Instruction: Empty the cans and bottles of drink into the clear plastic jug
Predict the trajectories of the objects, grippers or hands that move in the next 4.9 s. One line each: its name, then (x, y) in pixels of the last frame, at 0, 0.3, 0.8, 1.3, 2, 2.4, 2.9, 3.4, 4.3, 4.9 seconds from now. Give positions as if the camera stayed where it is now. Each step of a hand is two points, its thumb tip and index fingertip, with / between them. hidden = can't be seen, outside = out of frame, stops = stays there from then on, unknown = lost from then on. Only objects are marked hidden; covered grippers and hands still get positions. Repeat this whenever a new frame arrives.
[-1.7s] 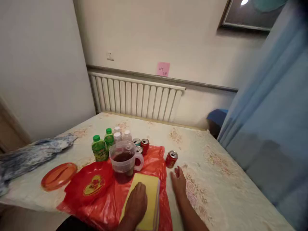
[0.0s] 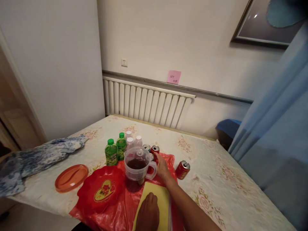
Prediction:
red can with black rim: (150, 160) (151, 159) (161, 161) (176, 192) (176, 223) (179, 227) outside outside outside outside
left hand: (152, 207)/(157, 201) (151, 206)/(156, 202) (153, 205)/(157, 202) (158, 196)/(159, 192) outside/(179, 222) outside/(180, 227) outside outside outside outside
right hand: (153, 162)/(153, 152) (150, 161)/(148, 153) (160, 164)/(162, 152) (185, 198)/(185, 176) outside/(190, 197) outside/(193, 202) outside/(190, 206) outside/(185, 211) outside/(184, 212) outside/(184, 215)

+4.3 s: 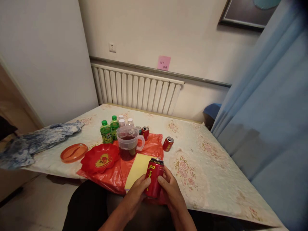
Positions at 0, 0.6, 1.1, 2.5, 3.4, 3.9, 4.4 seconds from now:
left hand: (151, 177)/(158, 172) (150, 178)/(158, 175) (147, 177)/(156, 175) (153, 187)/(159, 174) (158, 189)/(156, 176) (158, 188)/(153, 176) (155, 187)/(155, 176)
right hand: (160, 176)/(158, 162) (156, 180)/(158, 163) (157, 181)/(158, 163) (157, 181)/(158, 165) (156, 182)/(157, 171) stops

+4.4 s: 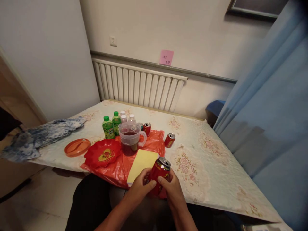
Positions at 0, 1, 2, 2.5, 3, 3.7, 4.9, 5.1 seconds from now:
red can with black rim: (158, 176) (157, 176) (157, 177) (154, 174) (152, 175) (129, 175) (124, 177) (128, 177)
clear plastic jug: (130, 137) (130, 137) (130, 137) (130, 137) (130, 137) (130, 137) (143, 136) (155, 150)
left hand: (157, 181)/(156, 171) (158, 182)/(153, 170) (157, 184)/(152, 172) (153, 182)/(151, 168) (153, 185)/(148, 167) (129, 182)/(127, 168) (124, 186)/(121, 169) (128, 189)/(126, 169)
right hand: (158, 177)/(160, 165) (157, 177)/(160, 164) (156, 177)/(159, 166) (155, 178)/(158, 162) (151, 181)/(158, 163) (147, 144)/(150, 140) (155, 123)/(158, 133) (168, 133)/(174, 145)

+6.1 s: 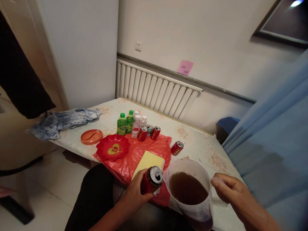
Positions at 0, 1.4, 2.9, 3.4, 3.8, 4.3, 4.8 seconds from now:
right hand: (209, 179)/(222, 193) (201, 180)/(214, 192) (199, 180)/(216, 191) (199, 179)/(215, 190) (199, 177)/(214, 189) stops

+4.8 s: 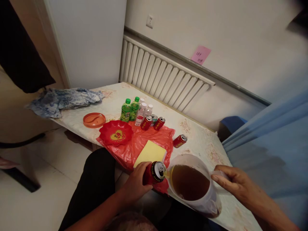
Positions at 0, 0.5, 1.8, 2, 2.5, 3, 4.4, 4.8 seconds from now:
red can with black rim: (154, 173) (154, 173) (151, 171) (147, 169) (138, 170) (135, 166) (173, 168) (191, 162)
clear plastic jug: (193, 185) (192, 184) (183, 180) (179, 166) (156, 127) (147, 125) stops
left hand: (148, 185)/(153, 163) (148, 185)/(153, 163) (146, 182)/(151, 161) (143, 181)/(146, 160) (134, 184)/(137, 162) (130, 180)/(133, 159) (163, 174)/(163, 160) (147, 150)/(147, 149)
right hand: (209, 174)/(222, 186) (208, 174)/(223, 186) (200, 171)/(212, 183) (200, 156)/(206, 170) (171, 127)/(173, 134) (159, 126)/(160, 132) (170, 172)/(174, 162) (189, 162)/(193, 159)

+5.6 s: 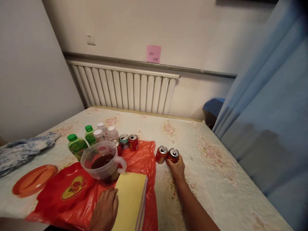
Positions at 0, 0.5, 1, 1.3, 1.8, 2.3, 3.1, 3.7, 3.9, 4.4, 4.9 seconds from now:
red can with yellow characters: (133, 142) (133, 142) (133, 142) (133, 142) (133, 142) (133, 142) (140, 153) (135, 207) (127, 228) outside outside
left hand: (117, 197)/(118, 191) (118, 197)/(118, 191) (117, 196)/(118, 191) (117, 197)/(118, 191) (116, 197)/(118, 192) (115, 198)/(117, 194) (113, 200)/(118, 195) outside/(125, 196) outside/(127, 210) outside/(121, 224) outside
right hand: (169, 159)/(176, 152) (169, 162)/(175, 155) (168, 162)/(173, 156) (168, 162)/(174, 156) (171, 164)/(178, 158) (141, 154)/(142, 147) (137, 153)/(140, 142) (135, 226)/(131, 195) outside/(120, 214) outside/(126, 214) outside/(126, 217)

